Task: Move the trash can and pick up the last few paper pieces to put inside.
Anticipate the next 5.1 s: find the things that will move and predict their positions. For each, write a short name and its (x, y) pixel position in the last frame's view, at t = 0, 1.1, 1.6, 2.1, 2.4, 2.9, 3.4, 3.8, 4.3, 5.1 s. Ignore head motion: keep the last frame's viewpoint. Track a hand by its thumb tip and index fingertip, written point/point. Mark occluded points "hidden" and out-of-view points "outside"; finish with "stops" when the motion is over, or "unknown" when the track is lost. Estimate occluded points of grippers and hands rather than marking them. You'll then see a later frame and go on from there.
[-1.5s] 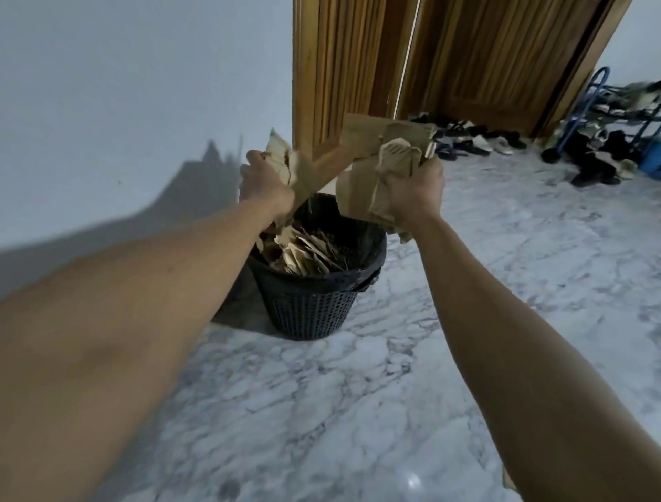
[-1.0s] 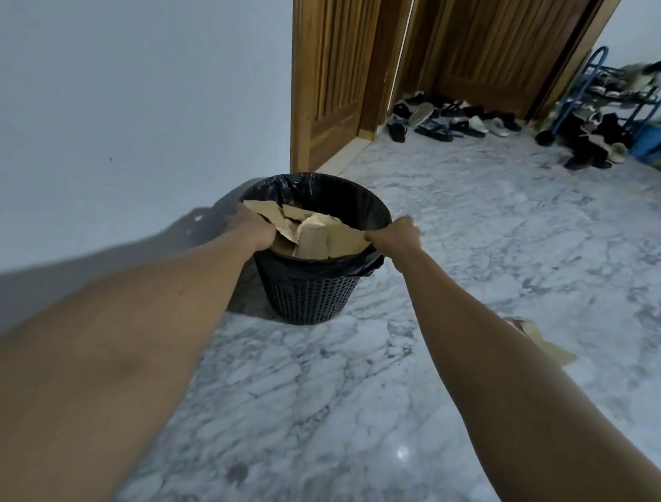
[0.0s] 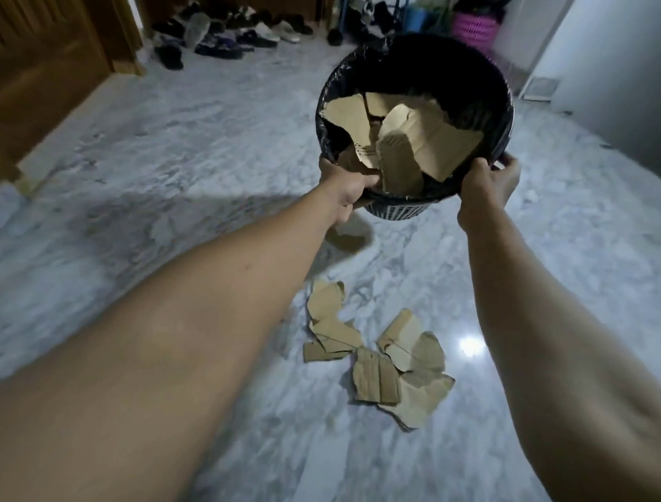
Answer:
black trash can with liner: (413, 126) (460, 184) stops
bunch of brown cardboard scraps: (375, 377) (375, 377) (375, 385) (334, 353) (332, 358) (333, 358) (341, 356) (323, 363) (333, 293) (314, 294)
bunch of pale cardboard pieces: (405, 340) (403, 332) (404, 339) (400, 329) (423, 307) (382, 387) (496, 350) (440, 341) (445, 365) (422, 373)
left hand: (380, 182)/(341, 159) (393, 343)/(382, 325) (376, 372)/(377, 351) (336, 348)/(332, 341) (335, 355)/(332, 338) (343, 356)/(345, 325) (345, 364)/(346, 333) (326, 375)/(331, 360) (348, 293)/(328, 287) (317, 299)/(300, 270)
right hand: (478, 169)/(486, 157) (412, 344)/(426, 349) (402, 325)/(420, 342) (396, 345)/(408, 340) (421, 312)/(420, 308) (372, 403)/(389, 363) (464, 333)/(492, 341) (412, 330)/(434, 331) (420, 364)/(445, 339) (398, 371)/(420, 366)

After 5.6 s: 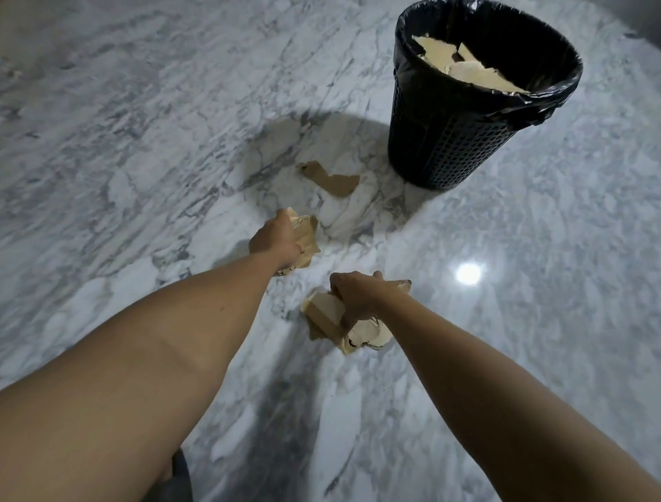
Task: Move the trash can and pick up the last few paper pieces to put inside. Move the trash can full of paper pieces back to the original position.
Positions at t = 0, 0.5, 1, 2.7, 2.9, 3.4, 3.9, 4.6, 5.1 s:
black trash can with liner: (471, 95) (471, 95) (471, 95) (471, 95) (471, 95) (473, 89) (469, 83) (441, 78) outside
bunch of brown cardboard scraps: (299, 240) (331, 188) (330, 216) outside (478, 55) (452, 56) hidden hidden hidden
bunch of pale cardboard pieces: (351, 316) (394, 285) (397, 284) outside (530, 25) (496, 61) hidden hidden hidden
left hand: (301, 247)/(285, 215) (334, 195)/(328, 174) (323, 220)/(325, 200) outside (491, 17)/(441, 10) (438, 70)/(405, 28) (425, 70)/(402, 19) (374, 114)/(340, 46) outside
right hand: (341, 329)/(339, 297) (375, 276)/(400, 276) (374, 276)/(401, 274) outside (532, 31)/(542, 15) (526, 90)/(567, 83) (529, 97)/(564, 66) (497, 132)/(549, 84) unknown

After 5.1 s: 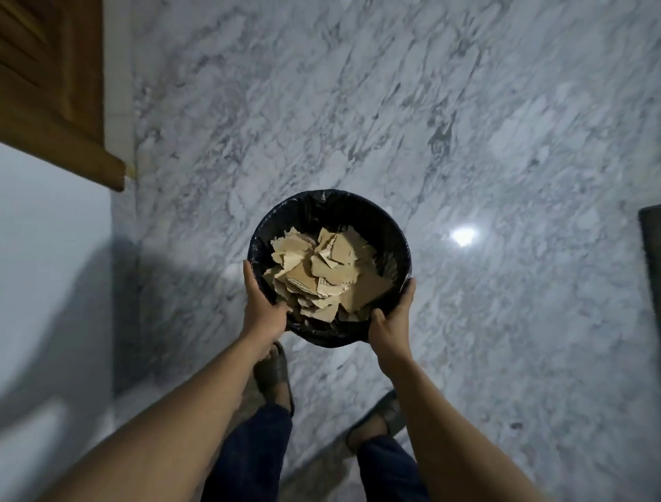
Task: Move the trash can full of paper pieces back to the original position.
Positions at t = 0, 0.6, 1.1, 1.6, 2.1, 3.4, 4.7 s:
black trash can with liner: (329, 267) (98, 97) outside outside outside outside outside
left hand: (291, 296)/(247, 256) (25, 211)/outside outside outside outside outside outside
right hand: (377, 316)/(408, 272) (305, 210)/(376, 116) outside outside outside outside outside

